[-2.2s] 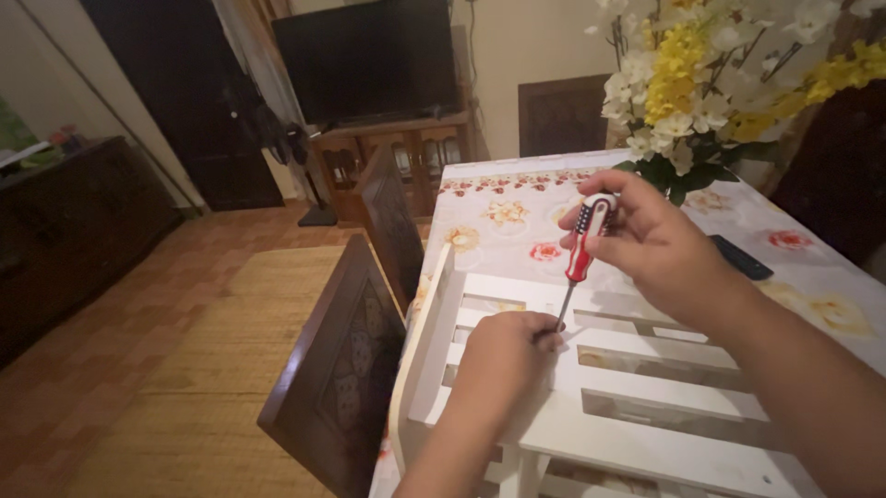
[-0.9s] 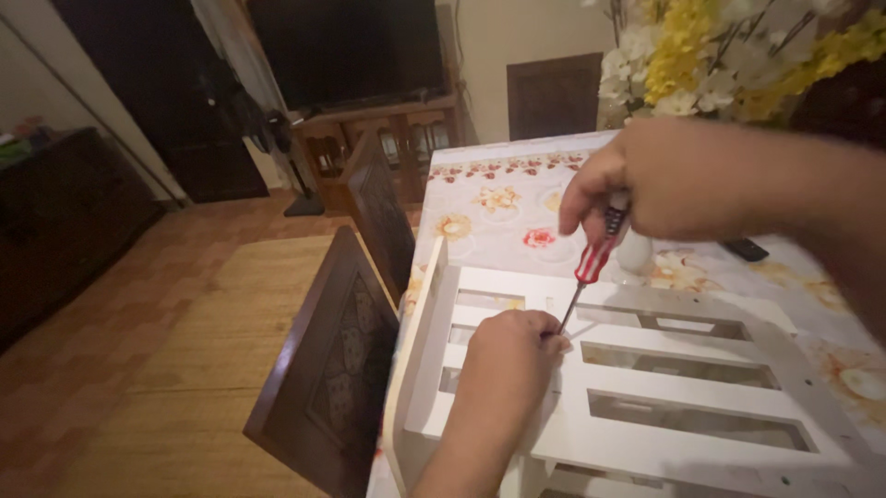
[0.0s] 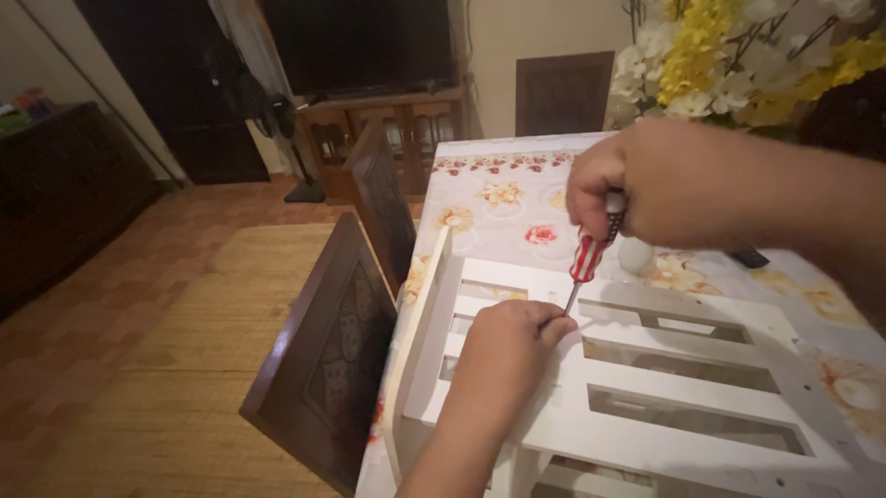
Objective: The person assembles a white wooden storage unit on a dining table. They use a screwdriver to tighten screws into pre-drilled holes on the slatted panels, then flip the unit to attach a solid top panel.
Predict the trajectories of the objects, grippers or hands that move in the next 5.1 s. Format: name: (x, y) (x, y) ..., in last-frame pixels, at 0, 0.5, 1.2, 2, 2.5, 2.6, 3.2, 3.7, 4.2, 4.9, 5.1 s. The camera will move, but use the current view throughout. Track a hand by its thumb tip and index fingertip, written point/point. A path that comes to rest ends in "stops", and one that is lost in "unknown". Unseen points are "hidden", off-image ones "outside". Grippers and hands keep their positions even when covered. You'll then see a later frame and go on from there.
stars-and-stripes screwdriver: (587, 257) (580, 255) (571, 250) (584, 251) (580, 247) (578, 247) (581, 254) (558, 248) (570, 250) (572, 244) (573, 253)
left hand: (572, 324)/(564, 323) (566, 326)/(559, 322) (571, 326)/(559, 322) (570, 331)/(558, 328) (572, 336)/(559, 330) (572, 333)/(558, 327) (578, 334)/(559, 335) (573, 336)/(554, 338) (577, 346)/(560, 340) (576, 331)/(562, 334) (565, 353)/(557, 345)
right hand: (622, 224)/(593, 231) (579, 200)/(614, 204) (559, 207)/(632, 207) (563, 231)/(584, 162) (633, 209)/(608, 219) (597, 217)/(599, 221) (597, 223)/(602, 221) (539, 222)/(575, 230) (575, 233)/(568, 208) (554, 208)/(583, 179) (583, 224)/(565, 205)

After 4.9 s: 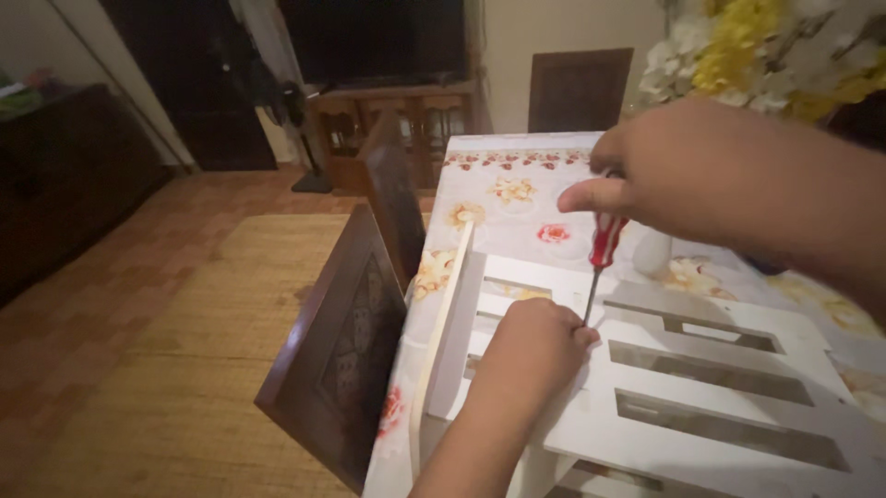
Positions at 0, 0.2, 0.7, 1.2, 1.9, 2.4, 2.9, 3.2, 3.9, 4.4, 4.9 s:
stars-and-stripes screwdriver: (604, 246) (605, 256) (617, 261) (618, 264) (642, 264) (604, 261) (622, 259) (601, 262) (612, 257) (612, 261) (623, 259)
left hand: (599, 335)/(583, 337) (587, 357)/(577, 348) (594, 345)/(583, 345) (589, 350)/(580, 346) (590, 344)/(582, 341) (591, 349)/(575, 355) (587, 345)/(572, 352) (580, 344)/(569, 350) (584, 345)/(570, 352) (582, 342)/(569, 349) (586, 341)/(573, 344)
right hand: (587, 208)/(617, 179) (618, 226)/(597, 205) (602, 230)/(592, 185) (661, 242)/(650, 241) (646, 231)/(662, 222) (632, 143)/(604, 160) (550, 227)/(556, 204) (548, 244)/(543, 224) (648, 231)/(627, 197) (605, 238)/(600, 187) (616, 200)/(707, 213)

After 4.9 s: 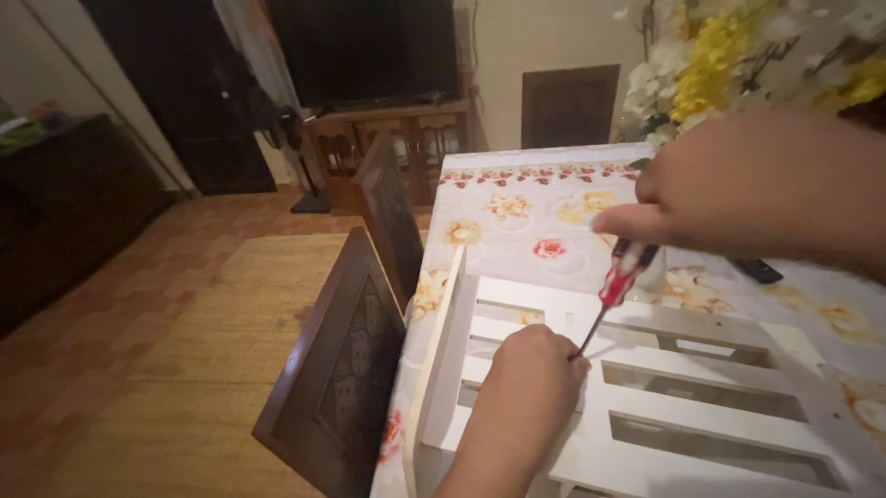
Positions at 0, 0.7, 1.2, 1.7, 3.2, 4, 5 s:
right hand: (608, 224)/(698, 235) (644, 233)/(659, 212) (623, 234)/(695, 221) (622, 220)/(696, 230) (636, 228)/(664, 213) (628, 249)/(624, 214) (616, 218)/(701, 234)

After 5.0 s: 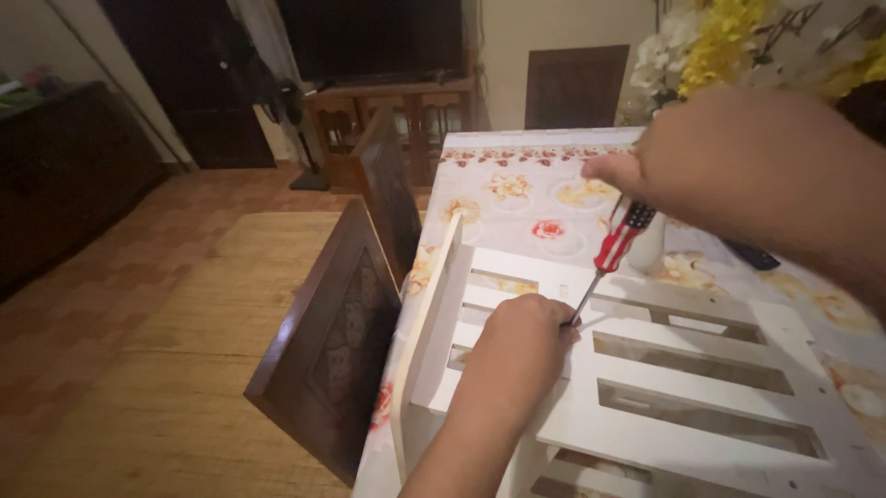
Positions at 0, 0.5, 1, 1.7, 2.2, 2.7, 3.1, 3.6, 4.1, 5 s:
stars-and-stripes screwdriver: (613, 250) (596, 242) (599, 250) (602, 242) (590, 245) (585, 241) (618, 243) (879, 344) (877, 385) outside
left hand: (578, 335)/(575, 327) (575, 335)/(572, 328) (571, 336)/(572, 331) (573, 332)/(571, 324) (574, 326)/(568, 321) (577, 323)/(569, 325) (589, 333)/(577, 332) (750, 420)/(747, 404) (798, 457)/(804, 440) (797, 480)/(792, 461)
right hand: (613, 187)/(698, 204) (641, 212)/(610, 163) (609, 198)/(660, 190) (594, 175)/(681, 197) (593, 220)/(571, 173) (556, 186)/(614, 187) (609, 228)/(623, 160) (862, 310)/(881, 227) (874, 357)/outside outside

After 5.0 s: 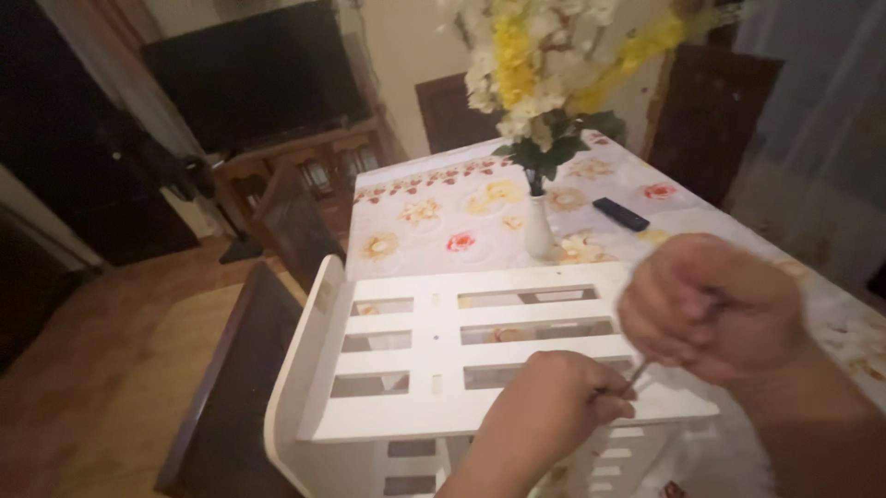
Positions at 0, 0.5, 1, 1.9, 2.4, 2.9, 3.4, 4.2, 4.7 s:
stars-and-stripes screwdriver: (664, 346) (635, 383) (611, 346) (647, 330) (666, 331) (656, 320) (656, 332) (641, 328) (646, 319)
right hand: (686, 237)/(700, 309) (665, 242)/(664, 268) (565, 266)/(554, 302) (685, 310)/(640, 330) (677, 305)/(673, 288) (672, 316)/(633, 282) (688, 315)/(596, 296) (669, 297)/(622, 320) (703, 280)/(653, 292)

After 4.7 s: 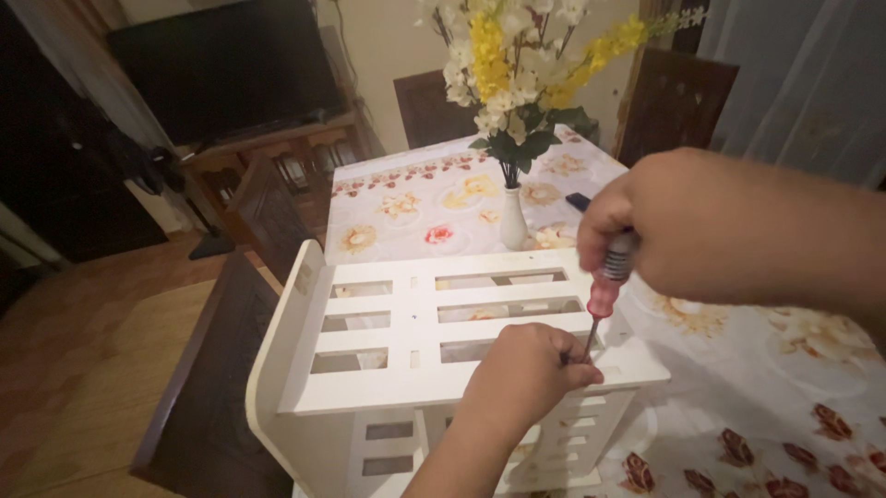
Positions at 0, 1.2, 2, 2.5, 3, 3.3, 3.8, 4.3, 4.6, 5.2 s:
stars-and-stripes screwdriver: (604, 293) (592, 306) (605, 313) (605, 300) (603, 294) (607, 301) (599, 298) (623, 294) (607, 292) (602, 292)
left hand: (595, 383)/(585, 371) (597, 381)/(576, 383) (593, 381)/(574, 385) (590, 380)/(566, 383) (589, 379)/(567, 378) (591, 381)/(574, 378) (584, 383)/(575, 377) (587, 380)/(580, 374) stops
right hand: (651, 256)/(610, 270) (590, 276)/(543, 248) (622, 290)/(568, 269) (604, 265)/(585, 257) (570, 257)/(631, 251) (611, 269)/(566, 259) (617, 274)/(566, 277) (584, 244)/(687, 254) (595, 289)/(559, 214) (580, 233)/(652, 261)

